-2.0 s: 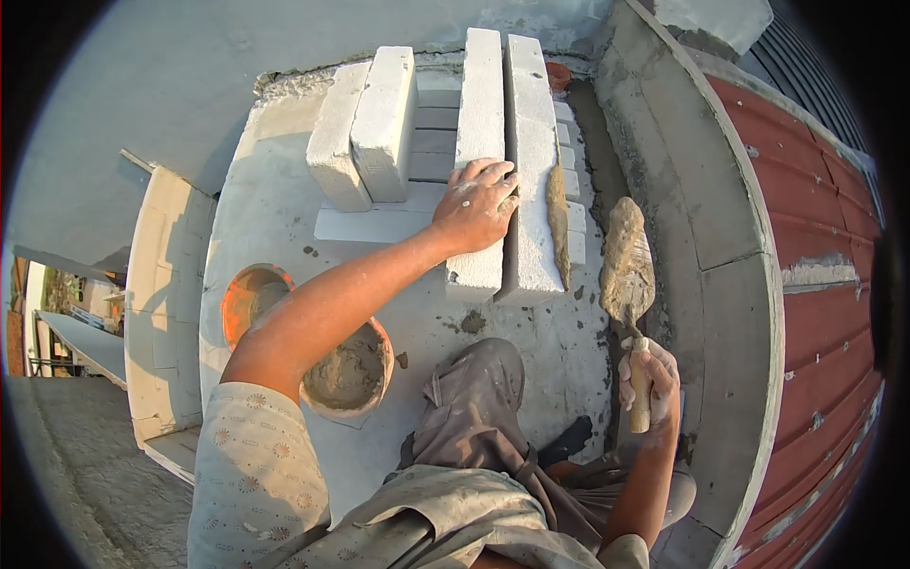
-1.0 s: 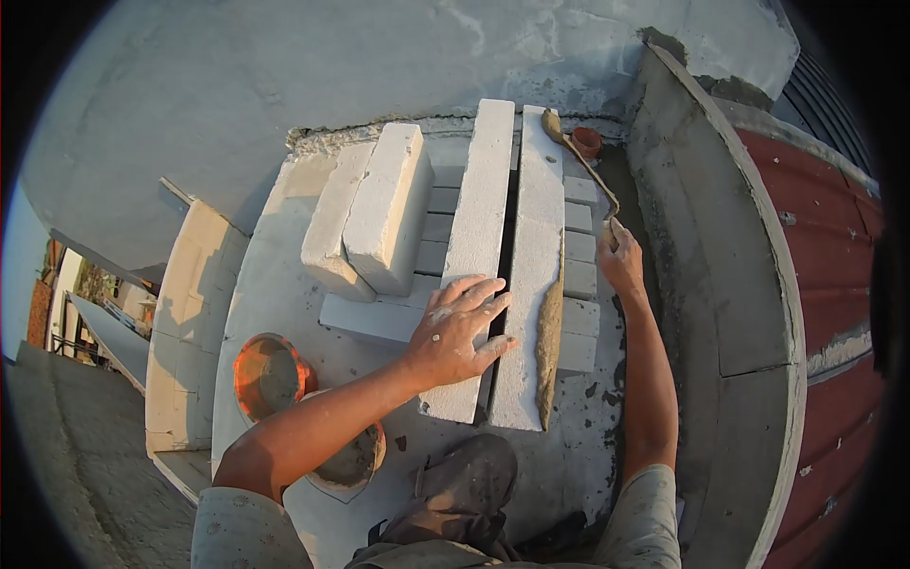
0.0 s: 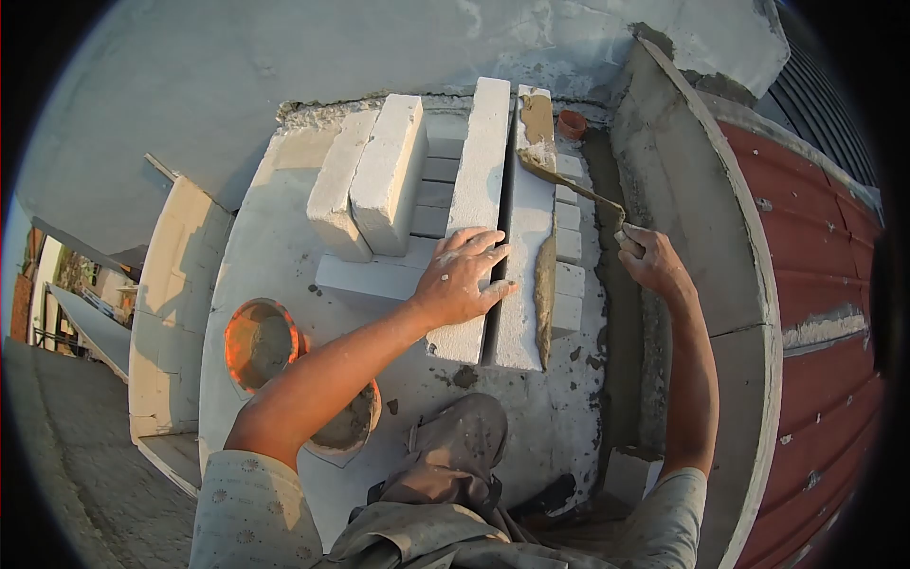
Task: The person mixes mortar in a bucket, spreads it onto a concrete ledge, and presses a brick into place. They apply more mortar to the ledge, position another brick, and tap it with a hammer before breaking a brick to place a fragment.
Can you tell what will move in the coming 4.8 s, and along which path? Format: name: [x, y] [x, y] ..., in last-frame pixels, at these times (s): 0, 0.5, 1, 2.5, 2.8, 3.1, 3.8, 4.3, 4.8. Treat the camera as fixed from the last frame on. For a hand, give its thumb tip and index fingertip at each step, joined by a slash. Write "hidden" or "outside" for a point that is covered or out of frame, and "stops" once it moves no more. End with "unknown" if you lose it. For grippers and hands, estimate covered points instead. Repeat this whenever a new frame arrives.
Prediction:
mortar trowel with wooden handle: [572, 185] [585, 188] [609, 231] [562, 351] [593, 308] [583, 337] [566, 128] [591, 140] [504, 420]
left hand: [511, 289]/[507, 249] [512, 288]/[504, 250] [510, 289]/[507, 249] [484, 258]/[493, 243] [482, 257]/[492, 244] [479, 257]/[491, 244] stops
right hand: [625, 254]/[624, 234] [588, 261]/[590, 241] [611, 284]/[624, 263] [572, 416]/[581, 394] [605, 371]/[611, 350] [629, 371]/[623, 349] [601, 164]/[596, 147] [600, 182]/[603, 164] [539, 493]/[536, 463]

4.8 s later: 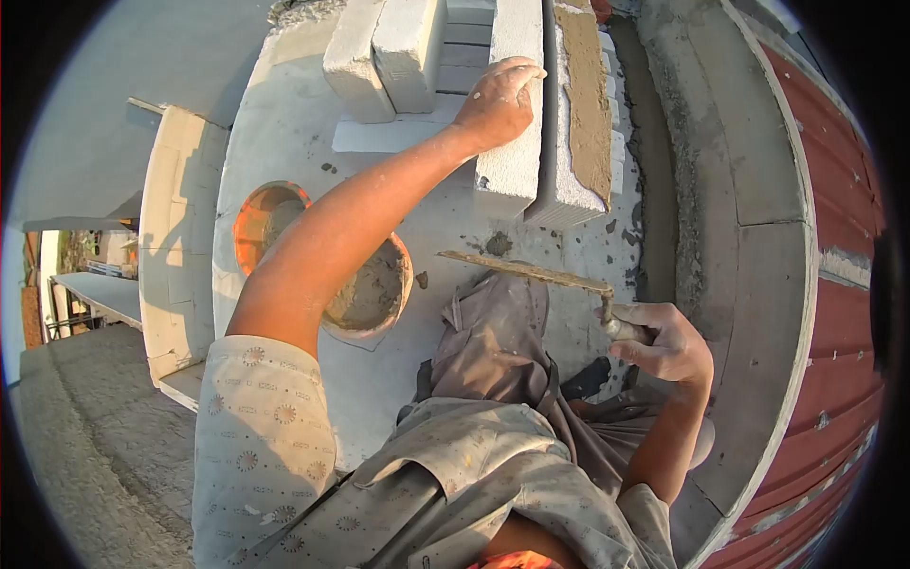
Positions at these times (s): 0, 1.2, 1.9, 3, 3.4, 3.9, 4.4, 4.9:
mortar trowel with wooden handle: [557, 277] [405, 291] [405, 291] [405, 291] hidden hidden hidden hidden
long white concrete block: [577, 100] [598, 148] [639, 258] [673, 221] [693, 219] [684, 227] [680, 233] [685, 235]
left hand: [524, 88]/[539, 74] [523, 257]/[532, 260] [597, 223]/[620, 232] [688, 205]/[693, 204] [703, 164]/[698, 175] [682, 179]/[684, 190] [680, 189]/[680, 198] [712, 223]/[680, 208]
right hand: [613, 354]/[606, 318] [597, 292]/[645, 275] [662, 425]/[671, 400] [689, 320]/[728, 268] [720, 272]/[748, 235] [703, 272]/[724, 238] [695, 277]/[715, 249] [695, 281]/[714, 251]

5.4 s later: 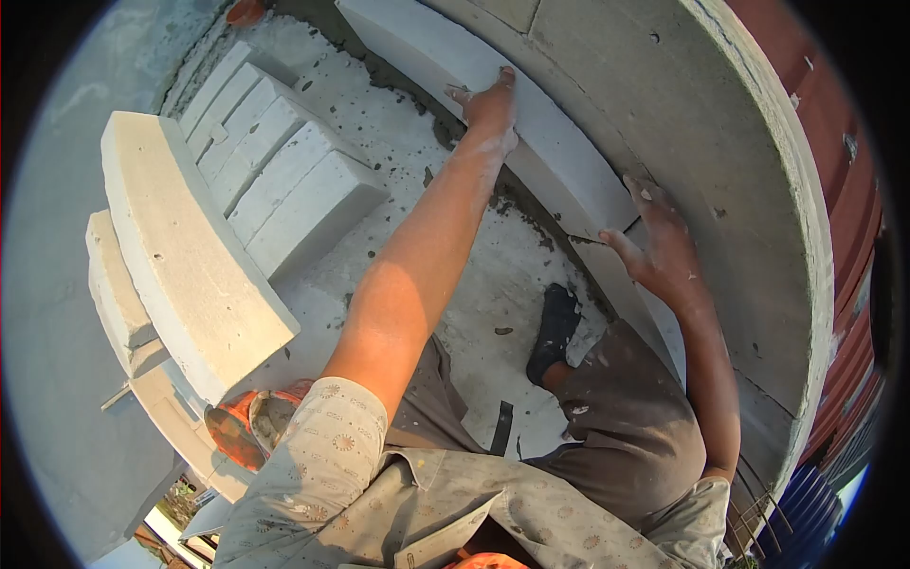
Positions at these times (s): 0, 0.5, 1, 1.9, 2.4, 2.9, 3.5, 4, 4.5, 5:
long white concrete block: [505, 121] [480, 105] [502, 118] [485, 95] stops
claw hammer: hidden hidden hidden [601, 401] [708, 335] [686, 307] [478, 35] outside outside [649, 116]
left hand: [510, 72]/[448, 98] [503, 62]/[435, 79] [515, 63]/[436, 76] [615, 232]/[600, 172] [633, 251]/[615, 184] [631, 248]/[615, 184] [603, 177]/[508, 146] [598, 175]/[508, 142] [600, 175]/[508, 143] [503, 78]/[431, 89]
right hand: [612, 233]/[634, 180] [596, 228]/[614, 180] [651, 280]/[662, 250] [588, 421]/[596, 417] [685, 358]/[704, 332] [675, 341]/[678, 320] [506, 61]/[490, 26] [442, 17]/outside [449, 26]/outside [671, 176]/[670, 140]

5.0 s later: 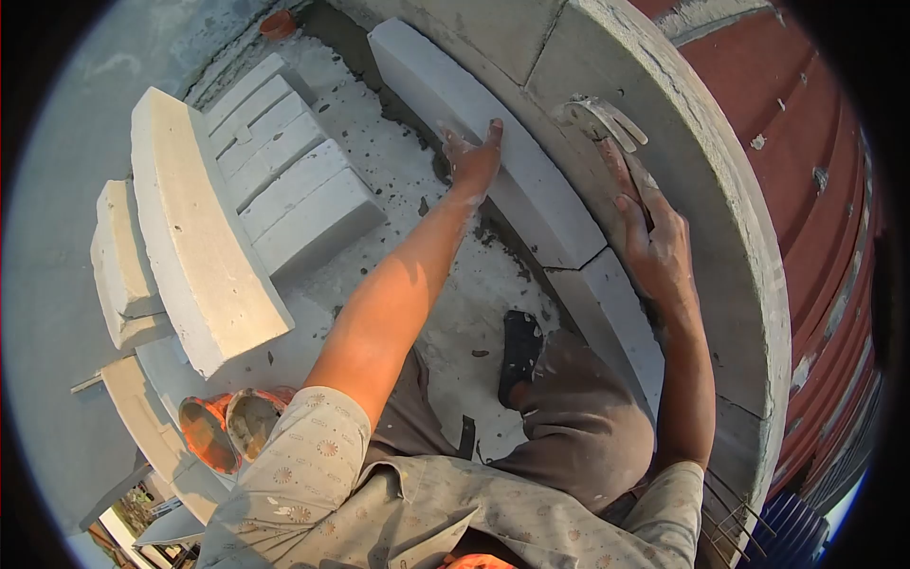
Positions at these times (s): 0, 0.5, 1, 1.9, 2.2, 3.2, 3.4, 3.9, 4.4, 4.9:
claw hammer: [611, 154] [461, 39] [421, 35] [638, 394] [579, 420] hidden hidden hidden hidden hidden
left hand: [501, 122]/[438, 126] [496, 96]/[428, 91] [494, 93]/[418, 87] [588, 291]/[597, 263] [489, 319]/[486, 295] [236, 436]/[238, 417] [209, 444]/[209, 432] [195, 418]/[190, 395] [228, 446]/[227, 438] [168, 210]/[136, 228]
right hand: [627, 200]/[628, 172] [499, 78]/[488, 56] [442, 46]/[425, 30] [626, 427]/[639, 405] [574, 440]/[581, 427] [505, 418]/[543, 429] [483, 432]/[509, 425] [512, 457]/[555, 411] [483, 412]/[496, 377] [389, 439]/[382, 402]

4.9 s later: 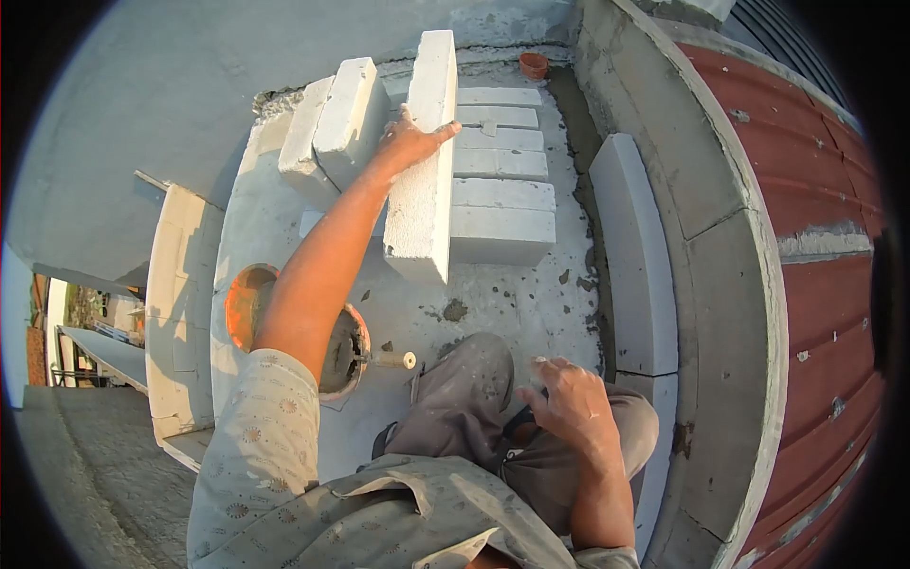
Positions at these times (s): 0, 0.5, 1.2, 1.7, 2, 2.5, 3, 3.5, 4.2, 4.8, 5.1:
long white concrete block: [425, 156] [426, 141] [423, 138] [501, 63] [545, 60] [561, 67] [570, 74] [572, 86] [559, 53] [459, 99] [441, 142]
left hand: [460, 131]/[399, 113] [446, 135]/[406, 101] [451, 106]/[401, 91] [530, 21]/[483, 24] [566, 23]/[522, 24] [581, 36]/[542, 30] [589, 44]/[551, 40] [594, 58]/[556, 51] [575, 19]/[533, 20] [484, 53]/[430, 56] [469, 108]/[412, 100]
right hand: [526, 392]/[537, 364] [666, 74]/[670, 58] [625, 25]/[644, 17] stops

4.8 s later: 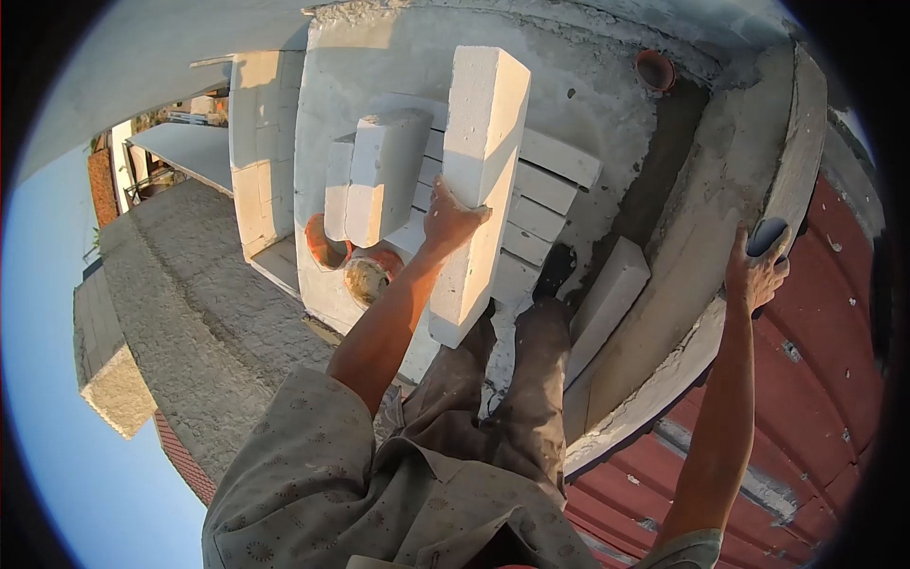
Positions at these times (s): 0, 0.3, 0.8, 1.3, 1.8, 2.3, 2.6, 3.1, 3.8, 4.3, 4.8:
long white concrete block: [476, 196] [459, 213] [455, 254] [451, 265] [450, 261] [453, 257] [446, 248] [439, 230] [459, 237] [462, 228] [457, 226]
claw hammer: hidden hidden hidden [484, 392] [482, 386] [479, 403] [498, 406] [497, 399] [480, 366] [493, 353] [527, 274]
left hand: [488, 210]/[441, 174] [466, 239]/[424, 204] [475, 234]/[432, 204] [479, 228]/[434, 200] [477, 230]/[461, 206] [464, 251]/[424, 212] [456, 242]/[417, 206] [437, 228]/[401, 190] [461, 251]/[425, 211] [448, 230]/[430, 212] [465, 193]/[437, 168]
right hand: [741, 224]/[788, 228] [742, 221]/[789, 227] [695, 264]/[709, 261] [479, 392]/[480, 391] [488, 378]/[494, 387] [487, 396]/[483, 392] [492, 395]/[501, 390] [488, 392]/[497, 387] [468, 358]/[471, 363] [483, 351]/[486, 354] [515, 288]/[524, 280]

